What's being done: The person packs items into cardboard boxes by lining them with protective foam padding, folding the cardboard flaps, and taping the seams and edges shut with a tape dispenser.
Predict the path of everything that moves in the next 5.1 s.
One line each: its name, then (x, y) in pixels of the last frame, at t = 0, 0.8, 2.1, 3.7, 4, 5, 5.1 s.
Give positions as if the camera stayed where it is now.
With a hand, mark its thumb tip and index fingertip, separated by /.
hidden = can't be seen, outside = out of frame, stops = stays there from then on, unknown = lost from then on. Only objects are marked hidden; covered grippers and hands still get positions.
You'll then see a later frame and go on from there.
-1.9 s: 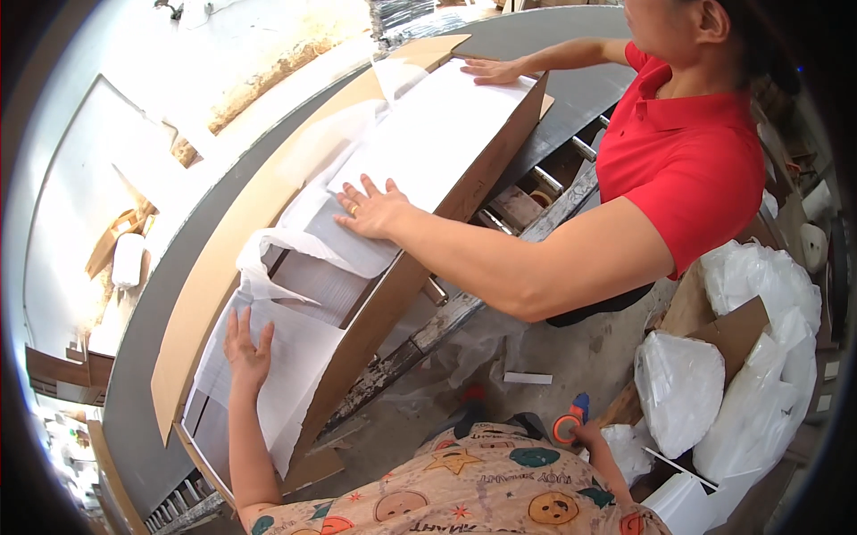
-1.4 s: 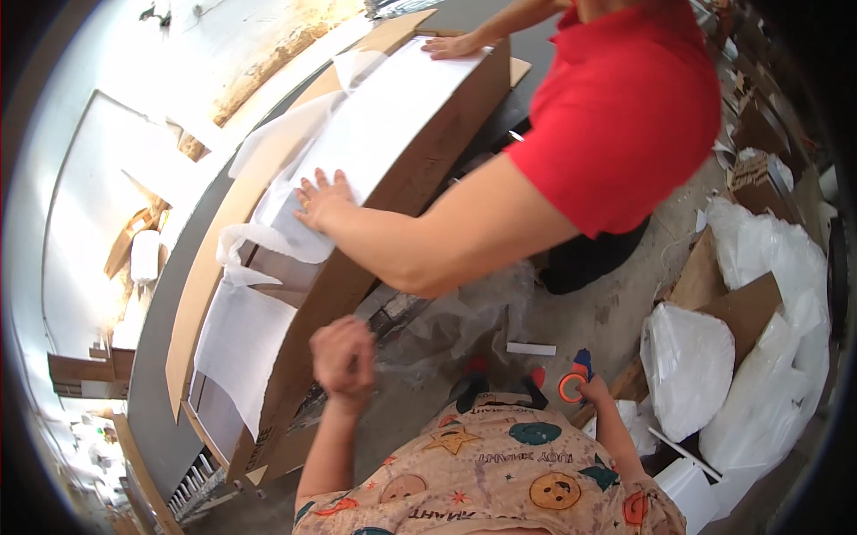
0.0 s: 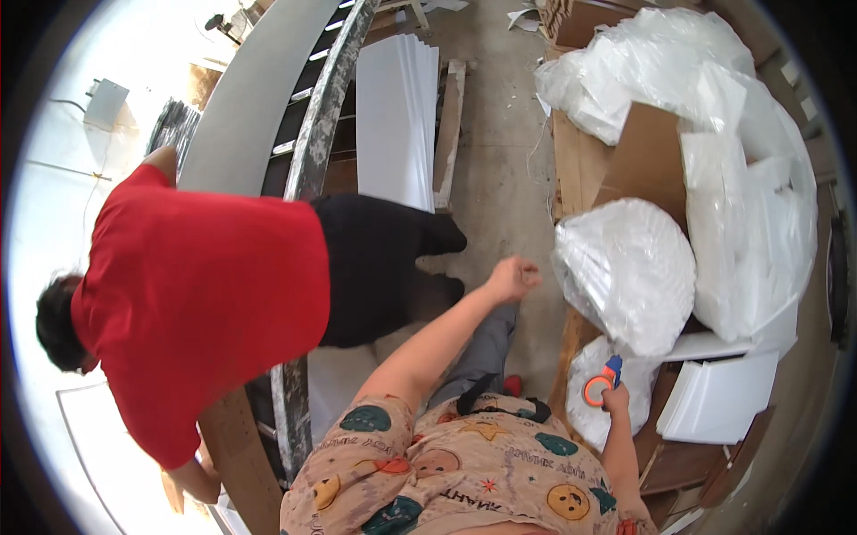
orange and blue tape dispenser: (601, 384) (591, 232) (634, 164) (208, 532) (230, 519) (219, 481) (220, 481)
long white foam board: (388, 123) (387, 150) (417, 116) outside outside outside outside
left hand: (539, 280)/(533, 272) (403, 232)/(405, 244) (499, 288)/(484, 268) outside outside outside outside
right hand: (605, 389)/(612, 383) (591, 236)/(591, 238) (641, 175)/(608, 166) outside/(206, 527) (237, 529)/(237, 518) (221, 487)/(223, 469) (220, 487)/(222, 470)

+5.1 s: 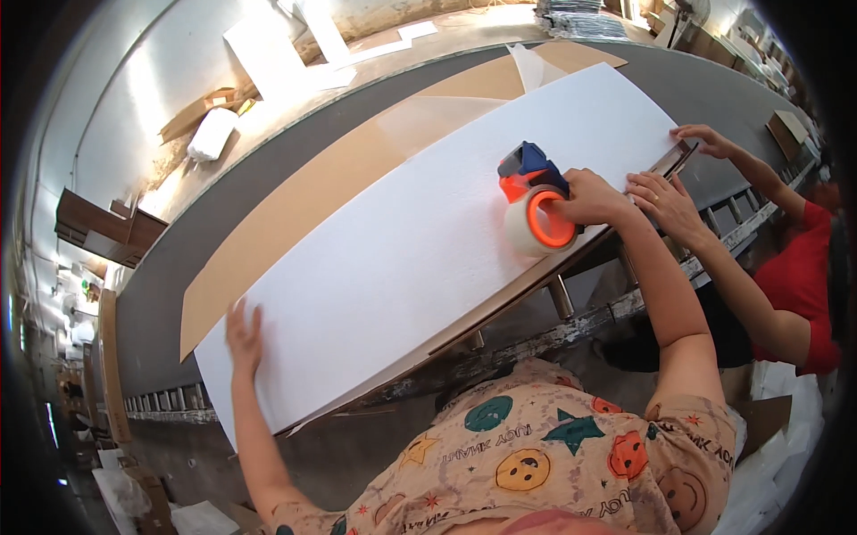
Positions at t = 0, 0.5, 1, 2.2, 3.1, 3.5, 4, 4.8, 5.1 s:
orange and blue tape dispenser: (537, 202) (536, 160) (524, 160) (526, 136) (677, 220) (654, 175) hidden hidden (607, 174)
long white foam board: (422, 254) (442, 252) (438, 278) (380, 256) (437, 225) (457, 235) (446, 257) (339, 270) (339, 270)
left hand: (257, 318)/(242, 308) (329, 288)/(296, 254) (310, 277)/(295, 261) (299, 256)/(280, 256) (391, 227)/(383, 202) (497, 200)/(469, 163) (487, 209)/(460, 167) (381, 298)/(360, 305) (356, 326)/(338, 332)
right hand: (542, 207)/(568, 207) (547, 173)/(556, 173) (529, 166)/(531, 164) (532, 150)/(529, 150) (686, 227)/(691, 233) (658, 175)/(659, 185) (534, 55)/(535, 71) (575, 154)/(560, 144) (516, 206)/(523, 204)

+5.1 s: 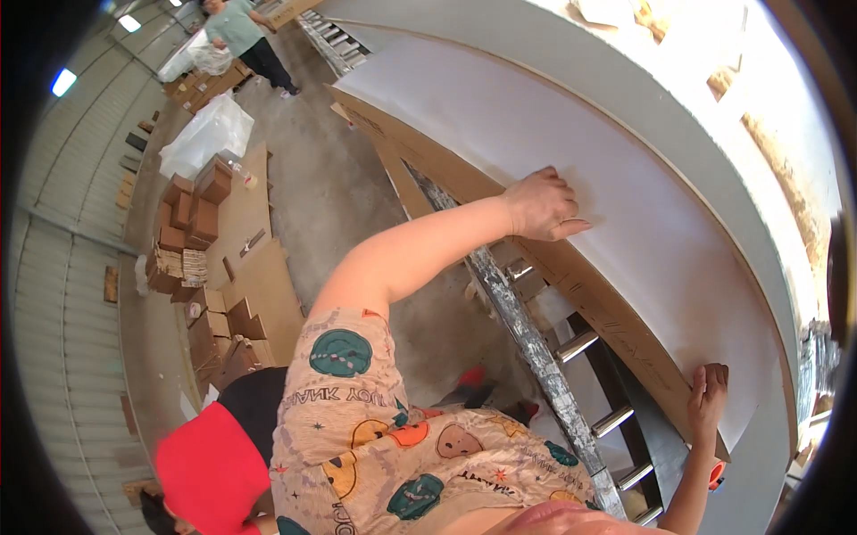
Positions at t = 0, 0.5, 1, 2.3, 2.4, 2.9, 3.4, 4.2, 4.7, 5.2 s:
long Garvee cardboard box: (596, 254) (591, 245) (556, 189) (582, 177) (607, 203) (649, 249) (583, 194) (633, 222) (618, 203) (604, 198)
left hand: (573, 236)/(559, 217) (575, 195)/(583, 160) (476, 110)/(465, 83) (410, 74)/(408, 70) (536, 179)/(543, 174) (621, 302)/(641, 279) (621, 300)/(623, 282) (653, 310)/(680, 275) (653, 305)/(663, 277) (664, 260)/(654, 267)
right hand: (700, 369)/(700, 373) (701, 332)/(711, 306) (700, 335)/(710, 309) (692, 319)/(697, 292) (688, 309)/(695, 286) (672, 286)/(680, 267) (696, 313)/(704, 273) (663, 322)/(684, 286) (688, 265)/(707, 243) (699, 163)/(703, 173)

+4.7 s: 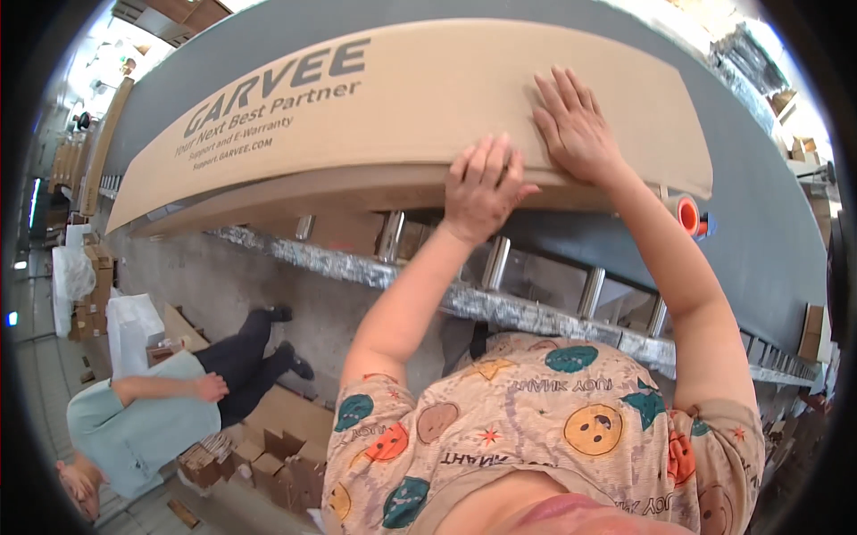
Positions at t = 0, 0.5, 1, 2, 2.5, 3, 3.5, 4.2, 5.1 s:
orange and blue tape dispenser: (691, 217) (691, 217) (691, 217) (637, 198) (595, 295) (526, 146) (497, 233) (490, 210) (351, 80)
long Garvee cardboard box: (422, 127) (413, 128) (437, 126) (476, 120) (367, 140) (332, 132) (343, 131) (342, 116) (242, 150)
left hand: (534, 186)/(521, 154) (506, 140)/(501, 155) (523, 185)/(492, 161) (475, 171)/(480, 138) (484, 164)/(488, 132) (485, 167)/(485, 135) (466, 163)/(466, 134) (479, 156)/(500, 88) (235, 191)/(213, 169)
right hand: (539, 119)/(544, 82) (483, 15)/(496, 18) (479, 24)/(490, 32) (629, 204)/(622, 217) (614, 294)/(604, 275) (495, 112)/(535, 105) (476, 251)/(511, 224) (461, 201)/(473, 186) (310, 81)/(317, 38)

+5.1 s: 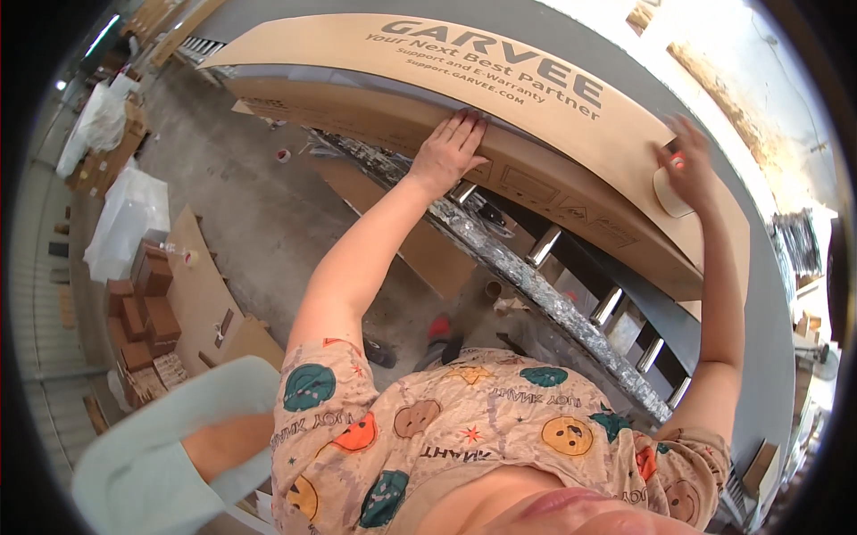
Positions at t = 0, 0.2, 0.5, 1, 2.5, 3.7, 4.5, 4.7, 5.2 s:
orange and blue tape dispenser: (676, 181) (681, 173) (681, 173) (681, 173) (681, 173) (526, 139) (456, 193) (509, 110) (476, 52)
long Garvee cardboard box: (536, 134) (506, 112) (482, 107) (488, 99) (486, 99) (425, 92) (447, 90) (420, 73) (339, 69)
left hand: (484, 160)/(484, 121) (488, 153)/(488, 125) (482, 148)/(476, 132) (502, 156)/(500, 114) (463, 147)/(475, 112) (476, 145)/(487, 123) (476, 148)/(507, 95) (402, 136)/(411, 94) (277, 78)/(265, 63)
right hand: (652, 150)/(668, 121) (548, 174)/(543, 123) (542, 174)/(537, 123) (554, 65)/(553, 49) (501, 59)/(506, 44) (505, 102)/(535, 113) (448, 175)/(464, 181) (517, 85)/(513, 82) (390, 45)/(389, 31)

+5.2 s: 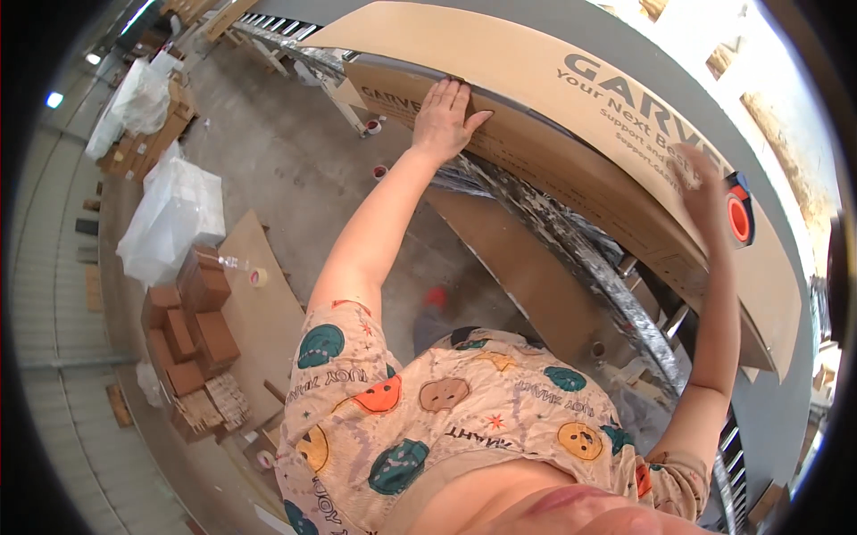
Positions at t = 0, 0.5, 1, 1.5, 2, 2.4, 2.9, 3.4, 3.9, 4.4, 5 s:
orange and blue tape dispenser: (735, 213) (735, 213) (735, 213) (735, 213) (735, 213) (735, 213) (735, 213) (735, 213) (735, 213) (735, 213) (687, 158)
long Garvee cardboard box: (589, 147) (516, 85) (512, 86) (504, 84) (502, 73) (500, 75) (496, 62) (488, 66) (498, 77) (505, 68) (490, 64)
left hand: (483, 114)/(464, 82) (488, 90)/(497, 78) (482, 94)/(494, 83) (460, 100)/(469, 87) (460, 102)/(456, 76) (453, 96)/(447, 75) (462, 96)/(461, 59) (464, 96)/(458, 67) (454, 90)/(445, 65) (461, 104)/(481, 63) (458, 94)/(470, 54)
right hand: (676, 166)/(679, 148) (559, 183)/(547, 145) (558, 153)/(563, 141) (574, 139)/(569, 115) (527, 119)/(521, 96) (489, 104)/(478, 61) (482, 101)/(477, 65) (507, 45)/(526, 29) (509, 10)/(526, 19) (506, 2)/outside (683, 154)/(684, 168)

